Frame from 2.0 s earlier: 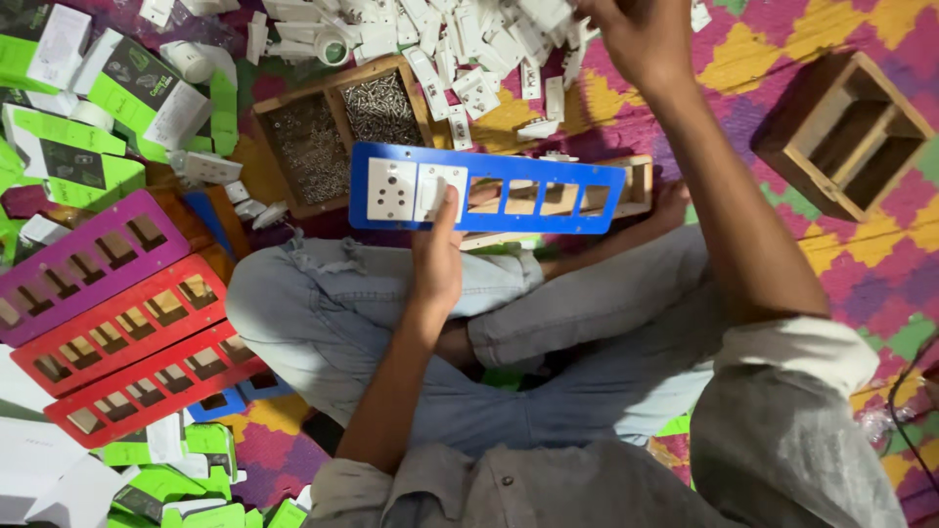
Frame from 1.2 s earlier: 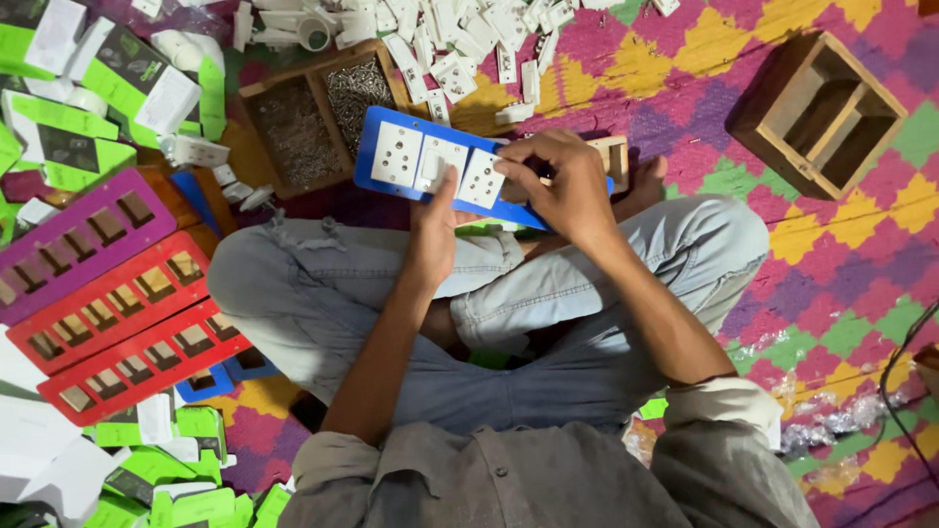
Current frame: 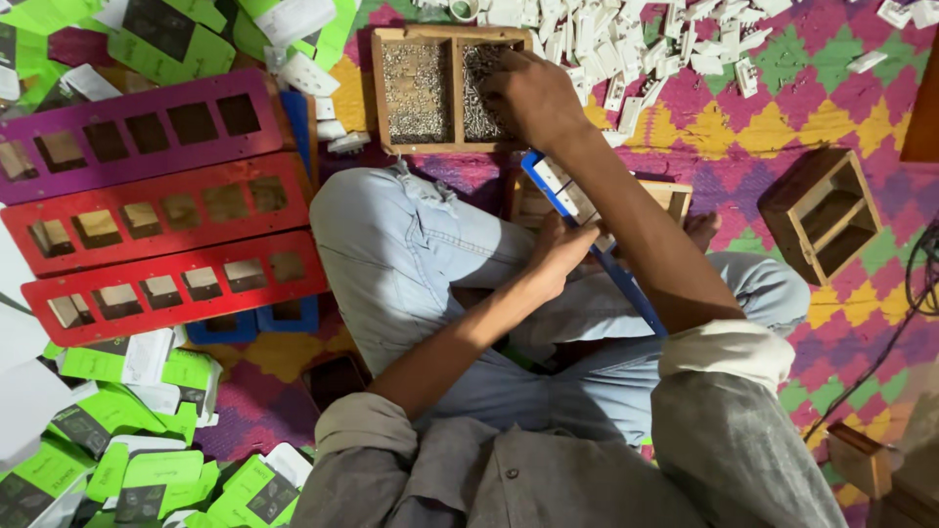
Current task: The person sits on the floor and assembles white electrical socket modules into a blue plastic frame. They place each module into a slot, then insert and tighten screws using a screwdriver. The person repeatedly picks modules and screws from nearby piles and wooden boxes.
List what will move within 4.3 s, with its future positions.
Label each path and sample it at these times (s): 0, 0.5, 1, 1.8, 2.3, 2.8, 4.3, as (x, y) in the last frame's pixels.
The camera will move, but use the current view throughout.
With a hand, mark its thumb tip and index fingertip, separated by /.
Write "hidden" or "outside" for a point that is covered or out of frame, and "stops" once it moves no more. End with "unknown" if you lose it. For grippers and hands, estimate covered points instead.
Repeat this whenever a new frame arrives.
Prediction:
white socket module: (578, 204) (574, 206) (573, 207) (597, 224) (607, 234) (607, 241) (612, 241)
left hand: (600, 225)/(601, 219) (599, 224)/(603, 217) (600, 219)/(603, 220) (599, 228)/(596, 213) (607, 240)/(605, 208) (608, 248)/(607, 219) (613, 249)/(611, 220)
right hand: (494, 106)/(486, 94) (484, 120)/(477, 95) (478, 113)/(483, 101) (653, 133)/(665, 143) (675, 215)/(680, 209) (673, 215)/(674, 202) (650, 236)/(660, 229)

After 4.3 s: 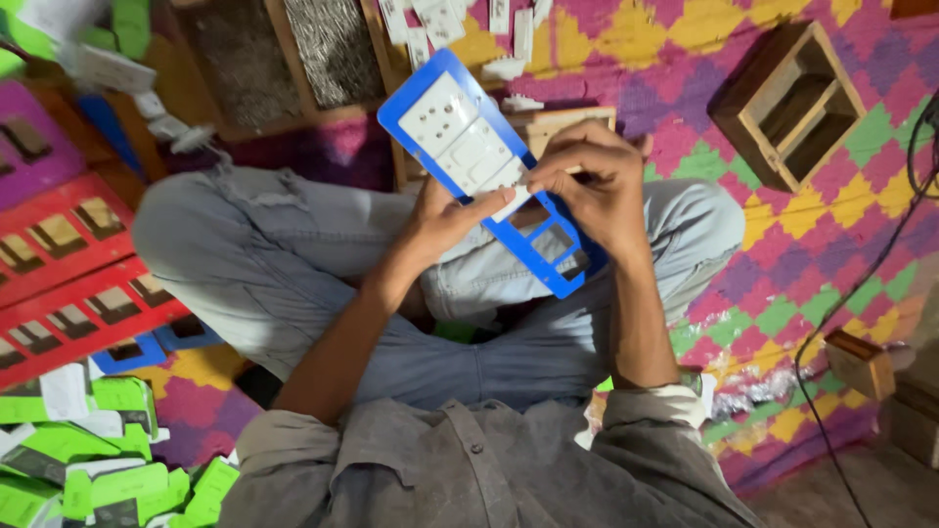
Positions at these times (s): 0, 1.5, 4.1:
blue plastic switchboard frame: (491, 173) (531, 200) (448, 116)
white socket module: (505, 189) (534, 204) (453, 133)
left hand: (506, 199)/(501, 165) (512, 265)/(494, 233) (406, 133)/(470, 124)
right hand: (532, 179)/(538, 170) (575, 190)/(557, 186) (611, 82)/(611, 74)

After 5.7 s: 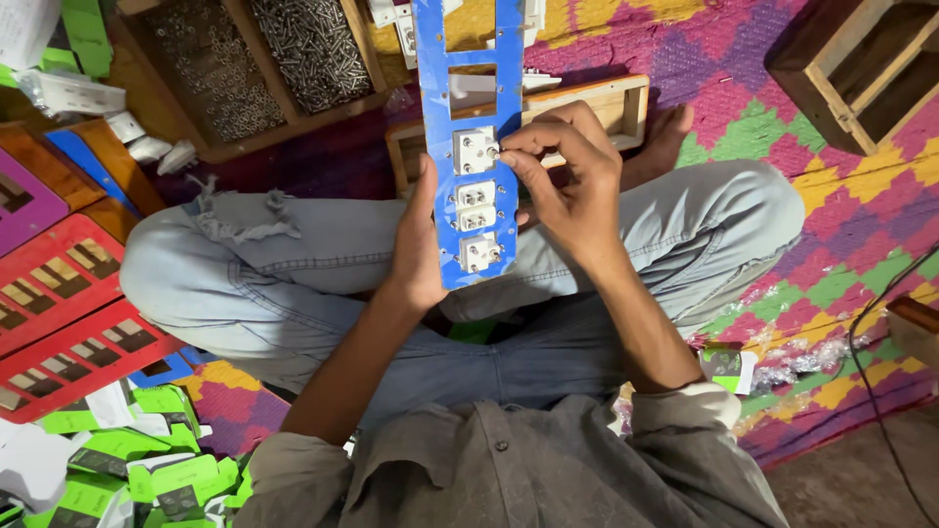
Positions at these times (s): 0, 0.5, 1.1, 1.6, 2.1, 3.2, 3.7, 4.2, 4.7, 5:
blue plastic switchboard frame: (471, 132) (457, 124) (452, 111) (448, 113) (441, 116) (419, 117) (423, 111) (443, 122) (452, 124) (459, 130)
white socket module: (474, 150) (459, 140) (454, 137) (453, 136) (445, 134) (440, 170) (445, 164) (455, 172) (460, 169) (468, 180)
left hand: (417, 158)/(493, 156) (395, 154)/(481, 145) (389, 149)/(476, 138) (387, 146)/(474, 134) (384, 142)/(477, 134) (444, 164)/(421, 129) (449, 159)/(432, 132) (462, 165)/(442, 136) (468, 167)/(445, 142) (478, 176)/(452, 152)
right hand: (505, 153)/(513, 138) (495, 183)/(506, 140) (493, 193)/(501, 155) (488, 185)/(491, 138) (489, 183)/(495, 146) (514, 210)/(523, 142) outside unknown

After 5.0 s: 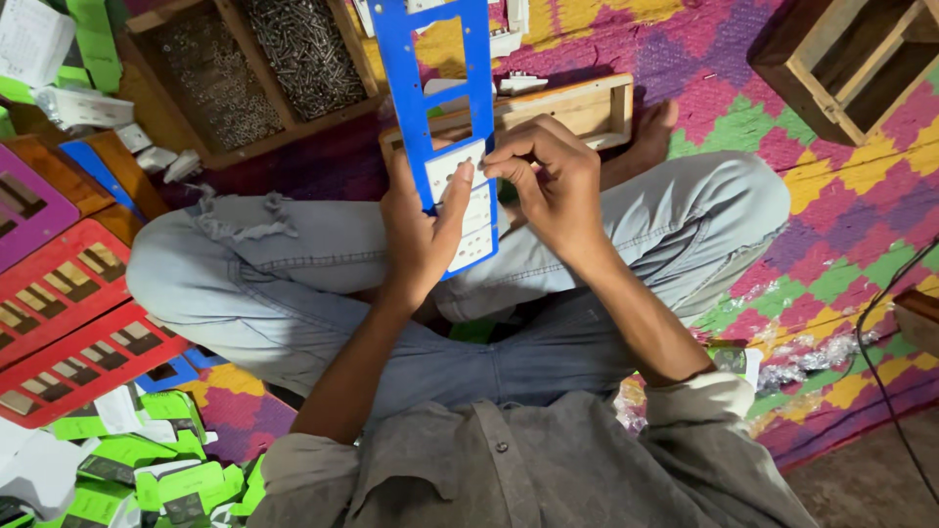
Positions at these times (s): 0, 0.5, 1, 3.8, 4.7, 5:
blue plastic switchboard frame: (446, 125) (444, 124) (463, 145) (436, 127) (420, 149) (419, 145)
white socket module: (456, 173) (454, 164) (487, 179) (439, 125) (424, 145) (423, 140)
left hand: (466, 168)/(440, 146) (466, 166)/(419, 120) (501, 287)/(518, 193) (374, 131)/(475, 123) (358, 166)/(456, 123) (359, 158)/(458, 120)
right hand: (494, 161)/(497, 158) (493, 151)/(489, 152) (516, 160)/(505, 160) outside outside outside

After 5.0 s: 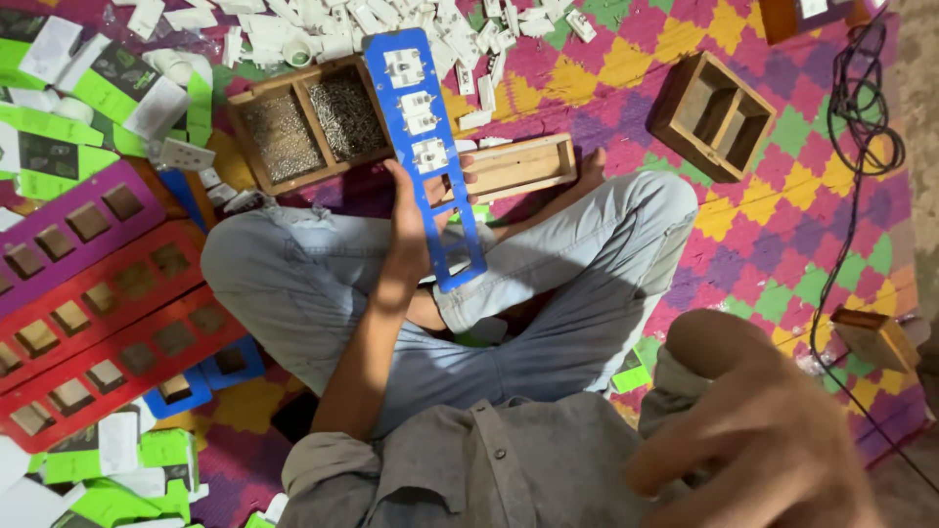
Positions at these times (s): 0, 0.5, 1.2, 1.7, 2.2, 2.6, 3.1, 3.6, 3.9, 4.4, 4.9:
blue plastic switchboard frame: (427, 158) (427, 157) (424, 159) (432, 167) (443, 175) (446, 175) (443, 172) (432, 165) stops
white socket module: (430, 154) (430, 155) (425, 159) (433, 164) (444, 171) (446, 171) (444, 170) (433, 163) stops
left hand: (387, 161)/(453, 146) (385, 165)/(451, 147) (375, 167)/(449, 154) (384, 172)/(447, 159) (396, 174)/(459, 168) (398, 174)/(460, 169) (395, 174)/(459, 169) (385, 167)/(447, 153) (384, 167)/(445, 154) (383, 168)/(444, 153) (414, 183)/(427, 157)
right hand: (720, 501)/(764, 509) (671, 472)/(724, 469) (638, 411)/(647, 409) (493, 163)/(489, 153) (477, 166)/(474, 154) (470, 168)/(470, 156) (470, 173)/(474, 159) (466, 187)/(468, 155) (465, 185)/(464, 157) (462, 184)/(463, 161) (459, 213)/(456, 146)

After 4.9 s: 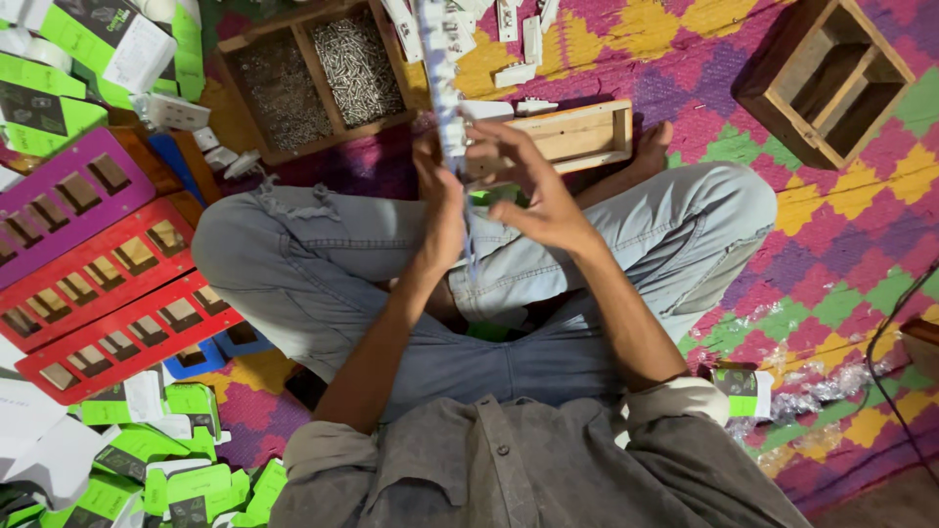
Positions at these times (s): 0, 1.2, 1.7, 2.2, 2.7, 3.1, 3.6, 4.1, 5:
blue plastic switchboard frame: (452, 139) (457, 176) (439, 168) (445, 172) (442, 173) (446, 175) (443, 185) (445, 176) (458, 187)
white socket module: (453, 135) (465, 193) (444, 179) (443, 176) (437, 176) (444, 178) (437, 185) (442, 177) (460, 184)
left hand: (431, 171)/(451, 127) (477, 184)/(468, 150) (440, 161)/(424, 137) (427, 161)/(419, 139) (422, 162)/(414, 141) (432, 161)/(425, 138) (423, 172)/(409, 151) (426, 162)/(420, 143) (454, 155)/(458, 140)
right hand: (481, 213)/(484, 130) (494, 194)/(479, 188) (607, 68)/(619, 51) (535, 104)/(521, 60) (556, 48)/(549, 15) (548, 42)/outside (512, 12)/(524, 2) outside (516, 210)/(482, 216)

